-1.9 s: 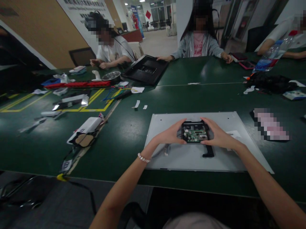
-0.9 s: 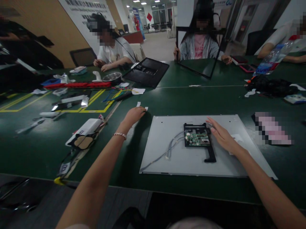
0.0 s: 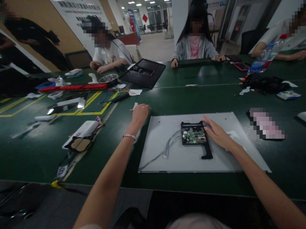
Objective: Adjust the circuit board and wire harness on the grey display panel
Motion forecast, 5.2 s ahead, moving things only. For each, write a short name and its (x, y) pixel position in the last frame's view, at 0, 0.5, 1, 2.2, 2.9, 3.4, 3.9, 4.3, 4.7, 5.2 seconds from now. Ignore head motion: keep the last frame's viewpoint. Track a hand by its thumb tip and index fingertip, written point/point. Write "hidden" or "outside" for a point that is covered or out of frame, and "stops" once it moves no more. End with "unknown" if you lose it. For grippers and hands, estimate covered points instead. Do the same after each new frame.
grey wire harness: (167, 147) (167, 147) (167, 147) (167, 147) (167, 147) (167, 147) (168, 148) (168, 149) (165, 151) (164, 153)
short white tape strip: (158, 113) (176, 118) (196, 124) stops
long white tape strip: (135, 106) (135, 106) (135, 106) (135, 106) (135, 106) (151, 116) (167, 138) (170, 141) (167, 142) (167, 144)
left hand: (148, 109)/(150, 109) (187, 116)/(190, 116) (194, 123)/(197, 123) (191, 117)/(194, 115) unknown
right hand: (205, 129)/(203, 115) (206, 129)/(203, 116) (205, 129)/(202, 116) (204, 130)/(201, 118) (204, 130)/(201, 119) (205, 128)/(201, 117) (179, 145)/(170, 138) (177, 143)/(171, 140) (178, 146)/(173, 147) (178, 152)/(174, 151)

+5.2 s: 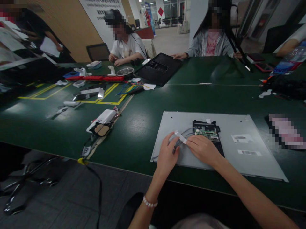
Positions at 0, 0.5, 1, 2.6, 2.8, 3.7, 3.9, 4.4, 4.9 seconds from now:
grey display panel: (211, 142) (211, 142) (211, 142) (211, 142) (211, 142) (193, 138) (186, 136) (171, 131) (162, 127)
green circuit board in black bracket: (207, 132) (207, 132) (207, 132) (207, 132) (207, 132) (191, 131) (185, 129) (169, 125) (159, 122)
grey wire harness: (177, 144) (183, 134) (185, 132) (187, 133) (187, 133) (170, 131) (156, 137) (142, 131) (134, 127)
short white tape strip: (208, 121) (208, 121) (208, 121) (208, 121) (208, 121) (195, 120) (189, 118) (175, 115) (166, 112)
long white tape strip: (181, 137) (181, 138) (178, 135) (183, 139) (183, 139) (165, 131) (160, 132) (146, 127) (138, 123)
left hand: (176, 147)/(180, 139) (176, 148)/(184, 141) (177, 148)/(184, 141) (181, 142)/(184, 134) (179, 142)/(182, 134) (175, 142)/(177, 135) stops
right hand: (190, 146)/(185, 145) (189, 147)/(184, 147) (188, 148)/(183, 148) (267, 152)/(266, 143) unknown

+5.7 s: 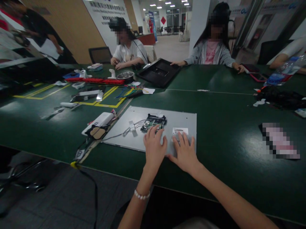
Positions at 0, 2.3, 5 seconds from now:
grey display panel: (154, 132) (155, 130) (169, 140)
green circuit board in black bracket: (153, 123) (148, 115) (160, 121)
grey wire harness: (128, 130) hidden (137, 130)
short white tape strip: (161, 116) (154, 107) (154, 107)
long white tape strip: (132, 126) hidden (150, 104)
left hand: (164, 137)/(165, 131) (147, 105)/(148, 106) (131, 116)/(131, 114)
right hand: (168, 154)/(173, 137) (168, 153)/(173, 137) (217, 136)/(222, 130)

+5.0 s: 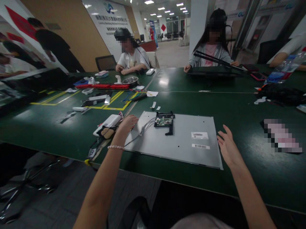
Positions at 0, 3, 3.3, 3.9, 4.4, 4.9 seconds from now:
grey display panel: (174, 137) (208, 143) stops
green circuit board in black bracket: (164, 121) (191, 125) (192, 125) stops
grey wire harness: (143, 129) (171, 135) (172, 134) (174, 133) (172, 139) (172, 139)
left hand: (138, 116)/(137, 114) (162, 132)/(156, 124) (164, 133)/(157, 125) (171, 136)/(166, 125) (185, 130)/(179, 115) (189, 133)/(186, 113)
right hand: (219, 131)/(224, 126) (253, 145)/(252, 143) (246, 144)/(249, 139) (243, 145)/(248, 139) stops

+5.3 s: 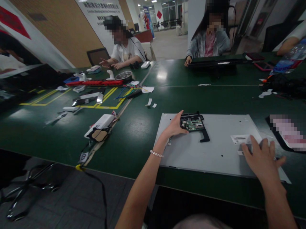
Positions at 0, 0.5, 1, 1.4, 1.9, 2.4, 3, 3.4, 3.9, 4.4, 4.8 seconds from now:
green circuit board in black bracket: (192, 123) (196, 128) (199, 130) (203, 133) stops
grey wire harness: (169, 141) (171, 144) (172, 145) (174, 145) stops
left hand: (188, 133)/(184, 110) (191, 138)/(189, 113) (192, 140)/(192, 115) (193, 143)/(193, 117) (193, 143)/(192, 119) (193, 144)/(193, 119) (192, 144)/(193, 119) (189, 138)/(190, 119) (146, 109)/(147, 104) (148, 103)/(149, 103) (153, 107)/(152, 108)
right hand: (245, 145)/(251, 138) (246, 145)/(251, 138) (246, 145)/(251, 137) (245, 145)/(252, 137) (216, 141)/(217, 125) (210, 141)/(210, 120) stops

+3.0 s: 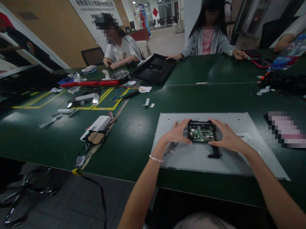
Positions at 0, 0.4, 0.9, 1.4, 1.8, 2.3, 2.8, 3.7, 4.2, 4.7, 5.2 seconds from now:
short white tape strip: (152, 106) (152, 106) (152, 106) (152, 106) hidden hidden hidden (209, 123) (218, 130) (221, 134) (220, 135)
long white tape strip: (147, 102) (147, 102) (147, 102) (150, 99) (153, 101) (161, 102) (210, 119) (204, 123) (180, 115) stops
left hand: (191, 144)/(192, 118) (188, 138)/(189, 118) (144, 109)/(145, 104) (145, 103)/(147, 103) (151, 107)/(150, 108) (155, 104)/(156, 105) (200, 126)/(202, 126) (195, 128)/(198, 127) (179, 123)/(178, 125) (194, 126)/(194, 125) (213, 142)/(216, 136)
right hand: (209, 142)/(209, 120) (211, 142)/(211, 120) (211, 142)/(211, 120) (211, 142)/(209, 121) (210, 141)/(209, 121) (211, 142)/(210, 121) (211, 132)/(208, 125) (217, 127)/(212, 127) (224, 133)/(220, 133) (224, 133)/(223, 132) (220, 135)/(222, 134)

